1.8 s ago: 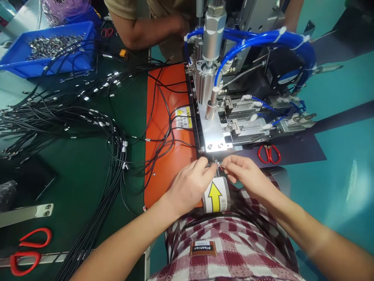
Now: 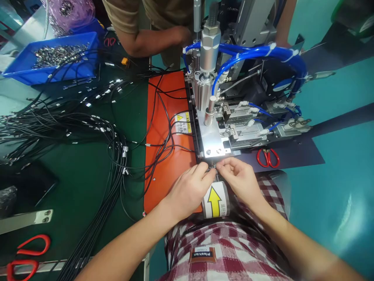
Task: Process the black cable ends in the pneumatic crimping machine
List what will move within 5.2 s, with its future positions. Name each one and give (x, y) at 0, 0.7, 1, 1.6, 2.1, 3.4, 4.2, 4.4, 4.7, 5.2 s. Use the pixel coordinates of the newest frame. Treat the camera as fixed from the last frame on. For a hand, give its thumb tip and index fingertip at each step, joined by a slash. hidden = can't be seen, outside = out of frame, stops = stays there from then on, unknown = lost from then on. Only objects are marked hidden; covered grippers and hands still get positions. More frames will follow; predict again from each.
black cable with white label: (140, 180) (139, 181) (139, 181) (140, 181) (140, 182) (144, 185) (147, 169) (143, 194) stops
black cable with white label: hidden hidden hidden hidden hidden hidden hidden hidden (93, 231) (63, 266)
left hand: (209, 177)/(211, 175) (209, 178)/(213, 173) (210, 179)/(214, 173) (209, 179)/(214, 172) (202, 183)/(211, 172) (182, 195)/(183, 176) (182, 171)/(180, 155) (152, 223)/(160, 206) (94, 230)/(95, 228) (79, 252)/(111, 220)
right hand: (217, 165)/(218, 169) (220, 166)/(224, 175) (220, 174)/(220, 179) (223, 166)/(224, 174) (218, 164)/(223, 176) (219, 169)/(223, 177) (256, 195)/(251, 195) unknown

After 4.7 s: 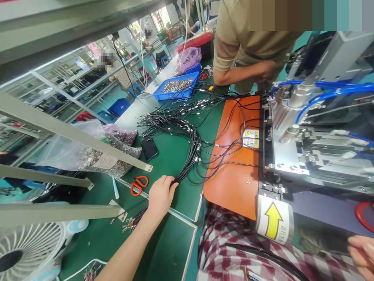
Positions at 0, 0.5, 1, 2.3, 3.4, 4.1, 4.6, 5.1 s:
black cable with white label: (174, 182) (181, 180) (212, 162) (188, 173) (193, 173) stops
left hand: (175, 181)/(175, 182) (190, 177)/(199, 173) (212, 161)/(208, 159) (278, 199)/(288, 193) (287, 199)/(283, 203) (289, 202)/(283, 204) (294, 202)/(284, 203) (298, 202)/(281, 201)

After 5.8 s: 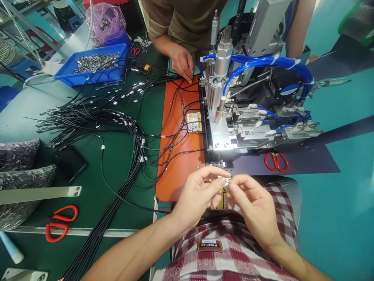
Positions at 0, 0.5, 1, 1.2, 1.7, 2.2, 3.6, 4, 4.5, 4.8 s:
black cable with white label: (122, 199) (121, 201) (122, 202) (122, 202) (122, 202) (121, 201) (114, 203) (117, 199) (116, 201) (115, 202)
left hand: (228, 178)/(229, 177) (225, 178)/(221, 183) (224, 178)/(220, 184) (226, 179)/(221, 184) (224, 177)/(219, 182) (224, 177)/(219, 181) (221, 174)/(217, 178) (221, 173)/(219, 176) (221, 176)/(218, 179) (225, 177)/(221, 182)
right hand: (230, 184)/(231, 191) (230, 184)/(231, 188) (230, 187)/(230, 189) (228, 186)/(228, 184) (227, 185)/(226, 187) (225, 182)/(226, 185) (221, 179)/(222, 183) (223, 180)/(223, 187) (225, 182)/(226, 190) (228, 180)/(227, 179)

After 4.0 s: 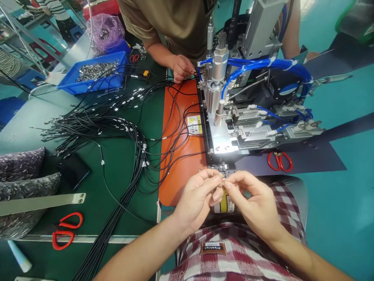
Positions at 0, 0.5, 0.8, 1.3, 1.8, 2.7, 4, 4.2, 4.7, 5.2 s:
black cable with white label: (122, 206) (120, 208) (119, 209) (119, 209) (120, 209) (120, 209) (121, 206) (122, 205) (114, 201) (114, 196)
left hand: (223, 177)/(221, 179) (224, 179)/(221, 182) (227, 180)/(223, 185) (228, 181)/(224, 186) (231, 182)/(226, 187) (232, 184)/(226, 189) (235, 186)/(230, 187) (239, 187)/(232, 187) (217, 171)/(222, 172) (213, 171)/(223, 167)
right hand: (226, 183)/(226, 190) (228, 185)/(229, 193) (231, 183)/(230, 182) (228, 180)/(230, 189) (232, 181)/(232, 190) (232, 184)/(233, 193) (232, 182)/(236, 192) (234, 182)/(237, 191) (234, 166)/(237, 175) (228, 162)/(232, 170)

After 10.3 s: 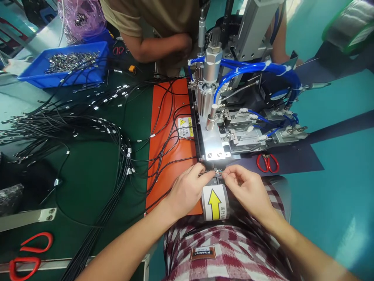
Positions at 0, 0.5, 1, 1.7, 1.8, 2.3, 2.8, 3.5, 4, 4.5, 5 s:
black cable with white label: (81, 224) (77, 226) (71, 230) (74, 231) (75, 230) (75, 230) (58, 255) (84, 230) (65, 233) stops
black cable with white label: hidden hidden hidden hidden hidden hidden hidden hidden (80, 258) (125, 245) (172, 202)
left hand: (206, 178)/(214, 173) (205, 178)/(214, 174) (205, 179)/(214, 174) (205, 185)/(215, 176) (204, 184)/(214, 175) (209, 184)/(217, 173) (182, 202)/(181, 180) (181, 184)/(180, 166) (96, 262)/(106, 253) (120, 248)/(135, 229) (179, 216)/(183, 201)
right hand: (222, 174)/(224, 178) (223, 167)/(225, 179) (220, 168)/(221, 175) (221, 166)/(223, 177) (220, 166)/(223, 177) (221, 166)/(224, 177) (219, 171)/(221, 178) (270, 191)/(261, 192) unknown

